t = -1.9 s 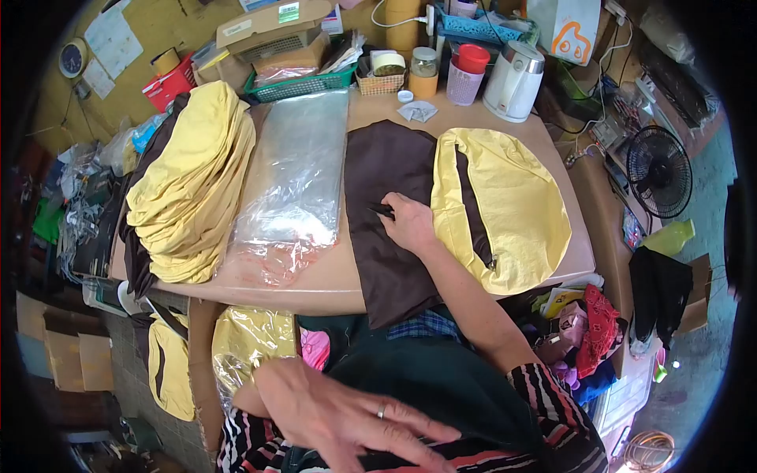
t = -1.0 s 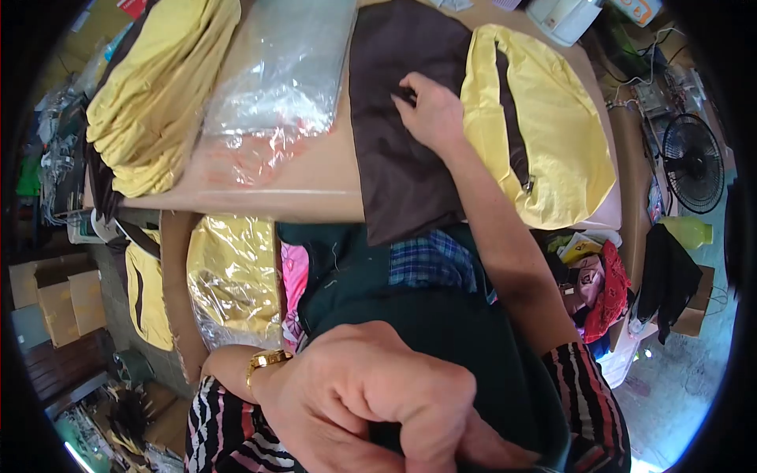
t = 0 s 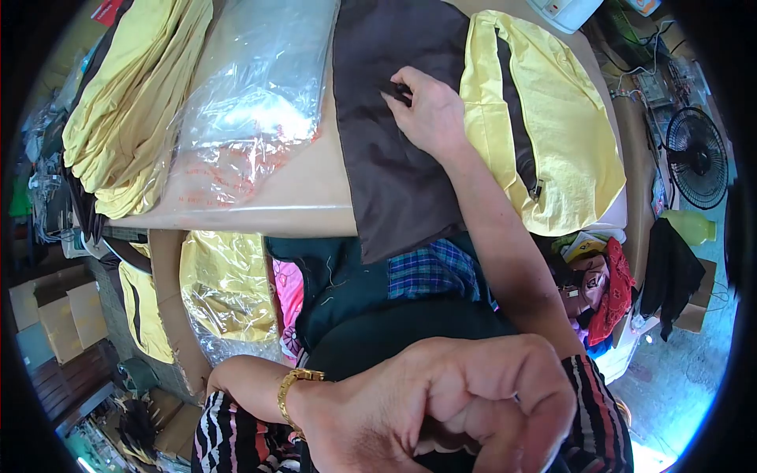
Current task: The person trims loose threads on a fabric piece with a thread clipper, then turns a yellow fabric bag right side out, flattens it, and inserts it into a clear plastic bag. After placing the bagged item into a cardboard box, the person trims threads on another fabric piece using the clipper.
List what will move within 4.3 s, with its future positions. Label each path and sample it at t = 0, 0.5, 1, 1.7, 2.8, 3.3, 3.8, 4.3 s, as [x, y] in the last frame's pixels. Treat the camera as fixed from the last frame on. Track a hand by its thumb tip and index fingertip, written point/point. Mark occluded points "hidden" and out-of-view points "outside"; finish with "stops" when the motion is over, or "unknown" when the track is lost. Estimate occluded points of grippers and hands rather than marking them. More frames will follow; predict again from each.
black thread clipper: [399, 91] [440, 22] outside outside hidden outside [496, 2] [482, 0]
yellow fabric bag with dark brown lining: [503, 128] [503, 128] [503, 128] [431, 114] [454, 35] outside [338, 114] [349, 104]
right hand: [387, 95]/[398, 81] [420, 27]/[422, 20] outside outside unknown

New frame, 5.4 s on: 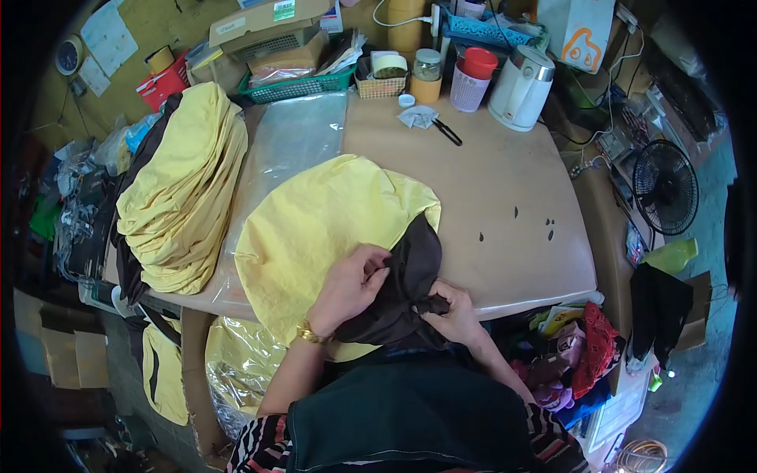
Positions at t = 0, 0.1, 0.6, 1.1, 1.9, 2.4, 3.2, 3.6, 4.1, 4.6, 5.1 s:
yellow fabric bag with dark brown lining: [343, 248] [342, 242] [366, 234] [382, 144] [375, 232] [397, 215] [393, 219] [388, 220] [395, 217] [403, 218] [405, 216]
left hand: [385, 275]/[384, 264] [368, 269]/[366, 256] [376, 262]/[388, 250] [356, 247]/[347, 221] [351, 256]/[324, 240] [398, 239]/[387, 225] [402, 226]/[397, 222] [344, 285]/[328, 264] [360, 286]/[356, 287] [368, 292]/[358, 295] [370, 303]/[360, 295]
right hand: [424, 312]/[431, 302] [424, 312]/[432, 301] [390, 300]/[389, 288] [414, 180]/[410, 158] [423, 235]/[433, 226] [387, 287]/[393, 258] [374, 310]/[382, 272] [401, 301]/[398, 269] [370, 297]/[378, 284] [381, 298]/[385, 294] [381, 300]/[394, 299]

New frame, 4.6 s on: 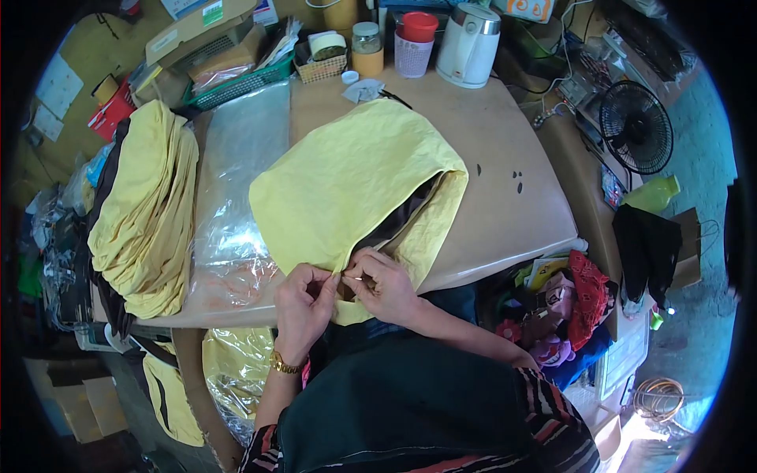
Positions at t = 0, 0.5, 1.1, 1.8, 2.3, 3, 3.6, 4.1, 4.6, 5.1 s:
yellow fabric bag with dark brown lining: [358, 195] [360, 192] [359, 211] [374, 223] [377, 222] [376, 222] [377, 175] [375, 157] [377, 163] [396, 160]
left hand: [334, 277]/[325, 282] [338, 287]/[327, 281] [327, 299]/[318, 303] [273, 195]/[262, 176] [273, 183]/[271, 178] [266, 182]/[267, 178] [258, 162]/[247, 148] [303, 225]/[341, 241] [301, 195]/[317, 187] [344, 220]/[365, 207]
right hand: [348, 281]/[352, 276] [349, 282]/[361, 279] [422, 206]/[427, 206] [445, 139]/[443, 137] [433, 143]/[429, 140] [438, 141]/[434, 140] [452, 115]/[451, 99] [376, 241]/[391, 236] [411, 241]/[422, 240] [351, 171]/[382, 161]

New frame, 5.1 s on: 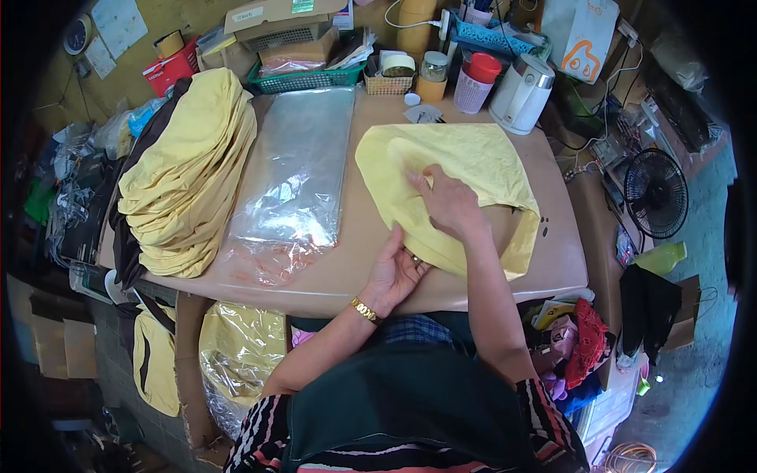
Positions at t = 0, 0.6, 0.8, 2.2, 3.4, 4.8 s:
yellow fabric bag with dark brown lining: [450, 183] [408, 175] [410, 175] [430, 176] stops
left hand: [396, 225]/[414, 219] [426, 244]/[422, 227] [431, 248]/[426, 230] [410, 231]/[421, 227] [421, 235]/[426, 225] [423, 235]/[426, 224]
right hand: [411, 183]/[436, 182] [415, 191]/[430, 192] [412, 208]/[426, 211] [431, 208]/[440, 212] [430, 208]/[437, 209] [422, 221]/[431, 215]

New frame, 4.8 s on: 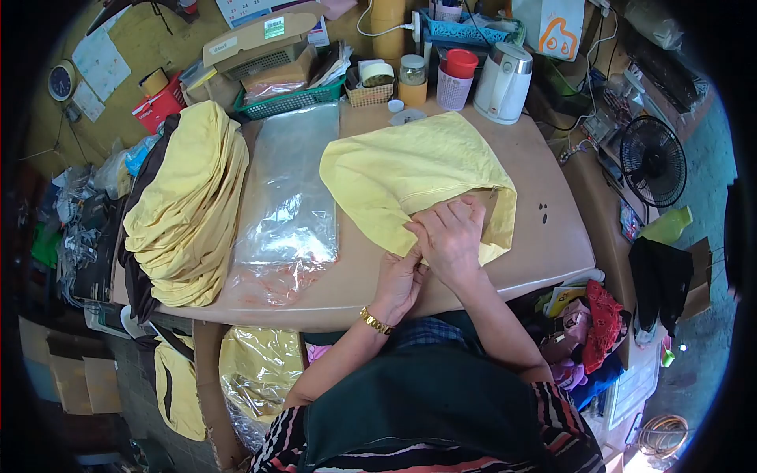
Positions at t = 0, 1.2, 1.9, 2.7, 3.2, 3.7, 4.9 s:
yellow fabric bag with dark brown lining: [418, 177] [396, 178] [392, 181] [403, 182] [379, 189] stops
left hand: [417, 239]/[419, 228] [431, 259]/[428, 243] [390, 241]/[393, 245] [427, 299]/[412, 291] [437, 243]/[416, 249] [414, 225]/[398, 240] [423, 222]/[404, 227]
right hand: [414, 226]/[422, 219] [417, 234]/[428, 229] [431, 256]/[439, 251] [476, 167]/[482, 175] [462, 163]/[464, 182] [443, 215]/[432, 231] [427, 230]/[432, 241]

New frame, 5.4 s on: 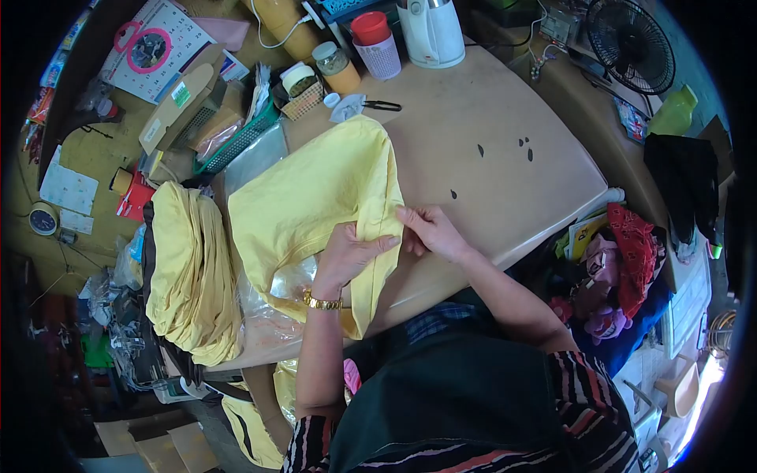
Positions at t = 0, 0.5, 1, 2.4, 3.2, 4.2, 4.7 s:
yellow fabric bag with dark brown lining: [319, 207] [335, 205] [330, 200] [325, 191] [336, 200] [368, 218] [377, 229]
left hand: [399, 242]/[393, 232] [395, 303]/[383, 298] [372, 290]/[359, 293] [358, 269]/[343, 286] [397, 214]/[390, 222] [332, 310]/[319, 303] [330, 303]/[326, 304]
right hand: [397, 212]/[403, 229] [406, 193]/[401, 202] [384, 236]/[381, 232] [376, 277]/[372, 275] [412, 222]/[405, 229] [477, 223]/[487, 218] [468, 236]/[485, 220]

